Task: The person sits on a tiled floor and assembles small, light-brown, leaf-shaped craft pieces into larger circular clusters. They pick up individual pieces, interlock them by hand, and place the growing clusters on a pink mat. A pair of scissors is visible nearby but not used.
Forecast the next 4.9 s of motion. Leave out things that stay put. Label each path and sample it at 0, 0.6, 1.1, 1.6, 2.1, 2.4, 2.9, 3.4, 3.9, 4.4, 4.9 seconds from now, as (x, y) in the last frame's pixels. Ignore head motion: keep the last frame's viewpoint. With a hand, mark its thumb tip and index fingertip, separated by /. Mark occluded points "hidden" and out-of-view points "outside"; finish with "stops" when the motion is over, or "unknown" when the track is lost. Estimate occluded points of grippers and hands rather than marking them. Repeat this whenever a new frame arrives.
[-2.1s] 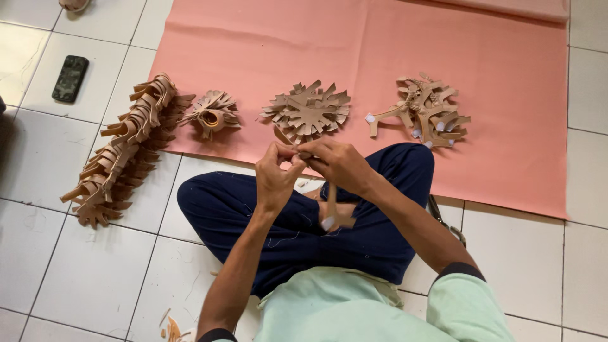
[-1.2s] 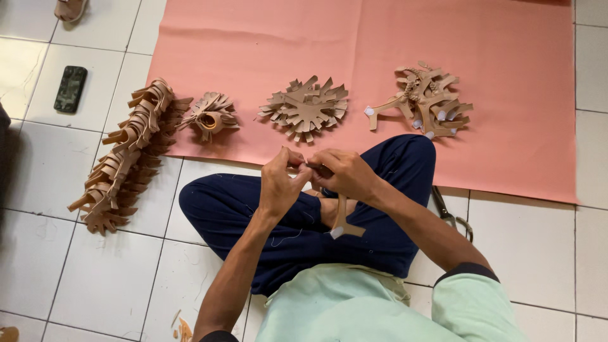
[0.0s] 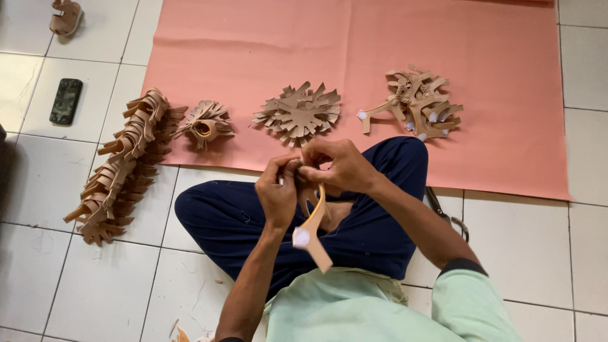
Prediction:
tan leaf-shaped piece with attached strap: (310, 190) (301, 163) (302, 160) (299, 139) (296, 158) (298, 161) (293, 171) (277, 153) (202, 115) (201, 120) (201, 120)
left hand: (297, 161)/(297, 156) (288, 165)/(287, 157) (293, 161)/(291, 155) (321, 183)/(320, 167) (284, 175)/(285, 165) (281, 171)/(292, 165) (277, 177)/(289, 171) (245, 171)/(242, 164) (176, 112)/(162, 104) (220, 136)/(220, 132) (254, 138)/(254, 135)
right hand: (307, 174)/(307, 161) (311, 173)/(305, 150) (317, 165)/(317, 153) (317, 144)/(313, 143) (308, 157)/(302, 149) (299, 160)/(299, 152) (297, 162)/(294, 157) (259, 173)/(253, 157) (277, 162)/(279, 156) (305, 128)/(313, 119) (386, 62)/(394, 61)

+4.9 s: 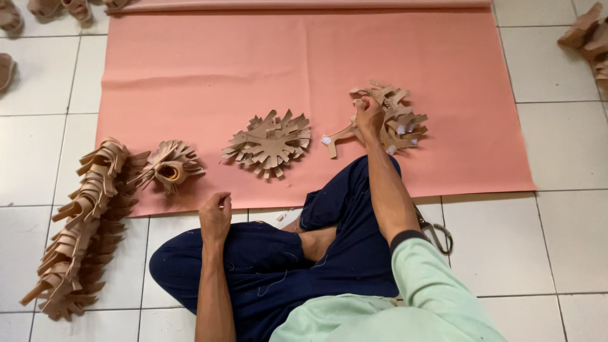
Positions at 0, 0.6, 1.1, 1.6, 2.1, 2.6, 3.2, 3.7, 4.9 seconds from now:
tan Y-shaped strap with white patch: (347, 132) (341, 134) (321, 136) (268, 192) (269, 197) (298, 200) (327, 183) (317, 197) (325, 202)
left hand: (230, 193)/(229, 188) (236, 194)/(236, 190) (244, 187)/(243, 183) (253, 195)/(249, 189) (257, 200)/(254, 190) (280, 179)/(280, 173) (312, 147)/(312, 144) (313, 151)/(315, 144) (259, 193)/(259, 179)
right hand: (354, 95)/(361, 92) (347, 114)/(357, 102) (318, 113)/(323, 100) (252, 206)/(251, 189) (252, 208)/(250, 198) (278, 185)/(275, 177) (321, 141)/(312, 150) (312, 156)/(307, 149) (308, 170)/(304, 171)

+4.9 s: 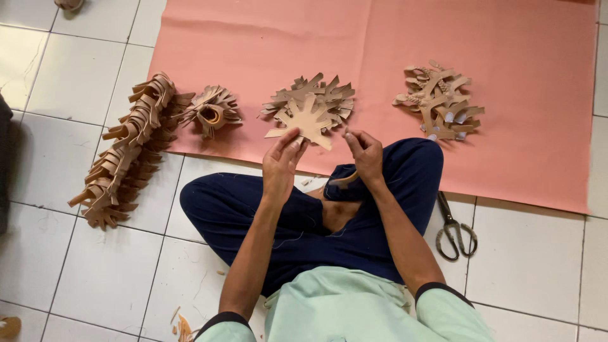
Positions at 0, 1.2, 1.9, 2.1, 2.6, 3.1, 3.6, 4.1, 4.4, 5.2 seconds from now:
tan Y-shaped strap with white patch: (352, 177) (335, 204) (320, 178) (315, 181) (313, 181) (317, 180) (330, 196) (330, 211) (323, 210) (321, 207)
tan leaf-shaped cutout: (305, 123) (306, 147) (306, 162) (303, 164) (303, 166) (304, 161) (304, 153) (304, 173) (304, 172) (324, 160)
left hand: (295, 143)/(297, 130) (305, 176)/(298, 165) (306, 175)/(293, 154) (304, 185)/(303, 167) (304, 186)/(305, 165) (309, 183)/(308, 165) (305, 176)/(306, 158) (308, 182)/(308, 175) (311, 179)/(310, 172) (311, 175)/(307, 173)
right hand: (346, 133)/(342, 133) (313, 174)/(314, 165) (315, 180)/(315, 171) (313, 187)/(314, 175) (318, 189)/(316, 178) (320, 185)/(321, 170) (318, 176)/(322, 166) (315, 186)/(313, 171) (316, 182)/(315, 169) (315, 182)/(312, 166)

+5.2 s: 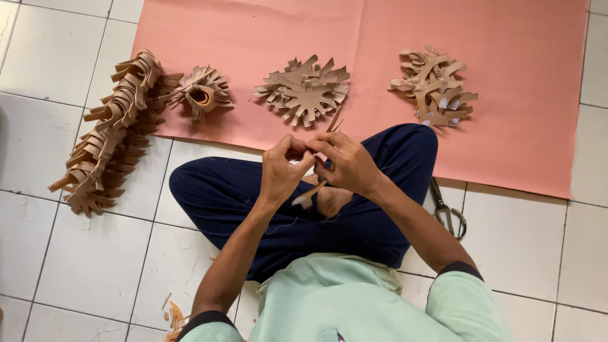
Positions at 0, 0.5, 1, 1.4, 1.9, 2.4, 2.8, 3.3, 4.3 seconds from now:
tan Y-shaped strap with white patch: (319, 184) (318, 183) (326, 173) (318, 174) (317, 187) (314, 155) (327, 169) (329, 179) (326, 180)
tan leaf-shaped cutout: (323, 136) (321, 135) (321, 128) (305, 134) (300, 145) (317, 138) (312, 134) (316, 136) (301, 147)
left hand: (310, 152)/(306, 150) (311, 152)/(307, 152) (304, 144)/(301, 145) (306, 146)/(303, 139) (315, 163)/(306, 156) (298, 150)/(294, 147) (306, 146)/(305, 134) (303, 153)/(304, 140) (300, 150)/(298, 150)
right hand: (314, 159)/(311, 141) (314, 156)/(312, 143) (314, 152)/(309, 134) (312, 151)/(310, 132) (311, 157)/(310, 146) (309, 157)/(310, 142) (316, 142)/(312, 130) (311, 152)/(313, 142) (312, 159)/(306, 133)

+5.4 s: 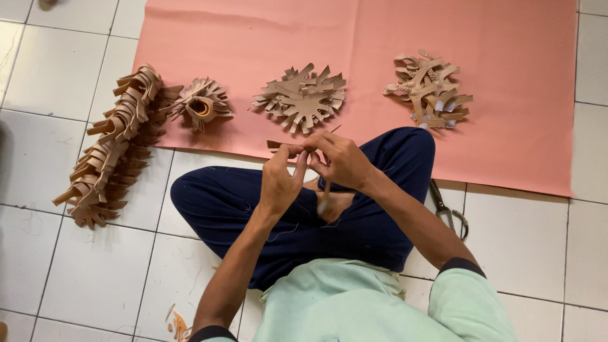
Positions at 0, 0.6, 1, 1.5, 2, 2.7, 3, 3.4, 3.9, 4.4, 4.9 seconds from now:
tan Y-shaped strap with white patch: (327, 185) (334, 185) (327, 184) (329, 193) (320, 184) (328, 188) (329, 186) (334, 199) (318, 176) (338, 199) (317, 195)
left hand: (305, 154)/(300, 149) (301, 153)/(300, 148) (304, 155)/(301, 153) (303, 161)/(307, 163) (300, 162)/(304, 163) (290, 152)/(296, 173) (301, 162)/(302, 175) (304, 165)/(308, 164) (301, 160)/(306, 162) (296, 160)/(305, 166) (301, 166)/(300, 166)
right hand: (311, 156)/(308, 145) (307, 159)/(299, 142) (311, 160)/(307, 143) (308, 167)/(308, 152) (307, 164)/(305, 152) (305, 165)/(296, 142) (310, 164)/(307, 150) (311, 169)/(305, 156) (307, 170)/(302, 156) (311, 171)/(309, 156) (310, 175)/(312, 165)

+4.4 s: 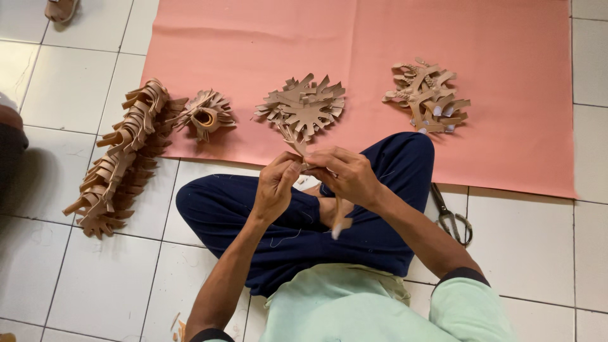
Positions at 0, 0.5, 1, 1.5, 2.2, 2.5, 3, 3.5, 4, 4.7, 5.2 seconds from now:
tan Y-shaped strap with white patch: (338, 199) (318, 195) (338, 205) (328, 209) (335, 187) (332, 193) (321, 194) (307, 166) (319, 191) (305, 176) (304, 181)
tan leaf-shaped cutout: (298, 149) (298, 149) (302, 152) (310, 162) (308, 143) (304, 145) (312, 146) (301, 136) (299, 153) (297, 143) (285, 166)
left hand: (297, 162)/(306, 169) (302, 168)/(301, 168) (312, 175)/(309, 159) (296, 158)/(293, 155) (315, 192)/(320, 172) (318, 188)/(317, 168) (310, 183)/(316, 168) (326, 207)/(337, 189) (326, 200)/(332, 190) (291, 175)/(299, 166) (289, 178)/(292, 172)
right hand: (311, 173)/(309, 157) (310, 176)/(312, 166) (316, 177)/(316, 160) (306, 177)/(310, 165) (325, 151)/(322, 145) (322, 152)/(318, 149) (320, 149)/(317, 150) (319, 142)/(316, 138) (324, 146)/(318, 150) (311, 168)/(308, 160) (309, 165)/(308, 159)

